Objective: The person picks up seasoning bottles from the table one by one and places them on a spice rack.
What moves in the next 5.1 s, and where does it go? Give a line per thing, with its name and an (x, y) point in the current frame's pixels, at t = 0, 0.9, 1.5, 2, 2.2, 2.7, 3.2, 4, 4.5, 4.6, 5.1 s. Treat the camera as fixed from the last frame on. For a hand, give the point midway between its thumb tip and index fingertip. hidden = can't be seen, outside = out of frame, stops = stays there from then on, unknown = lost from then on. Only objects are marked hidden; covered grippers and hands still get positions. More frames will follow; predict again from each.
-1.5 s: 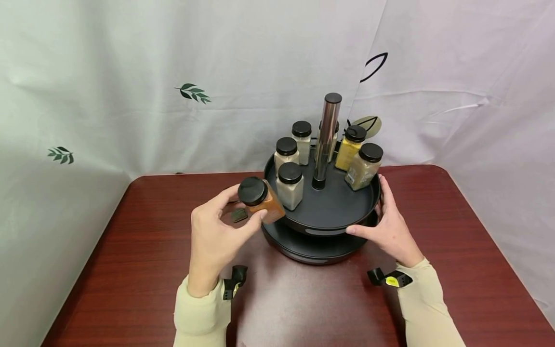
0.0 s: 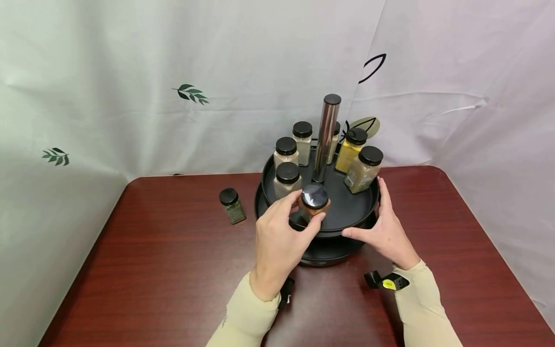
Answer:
green herb jar with black lid: (232, 206) (232, 206) (232, 206) (232, 206) (232, 206) (234, 204) (233, 204) (229, 198) (227, 192) stops
left hand: (310, 203) (311, 202) (302, 207) (229, 184) (217, 186) (225, 198) (224, 202) (220, 197) (215, 192) stops
right hand: (361, 202) (361, 202) (365, 202) (379, 197) (378, 196) (376, 197) (373, 197) (369, 200) stops

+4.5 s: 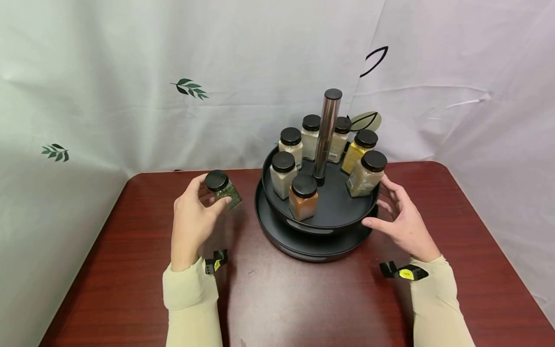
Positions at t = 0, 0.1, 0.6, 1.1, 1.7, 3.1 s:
green herb jar with black lid: (224, 190) (223, 189) (222, 188) (238, 190) (258, 196) (331, 199)
left hand: (215, 189) (214, 188) (215, 186) (232, 190) (254, 194) (328, 195)

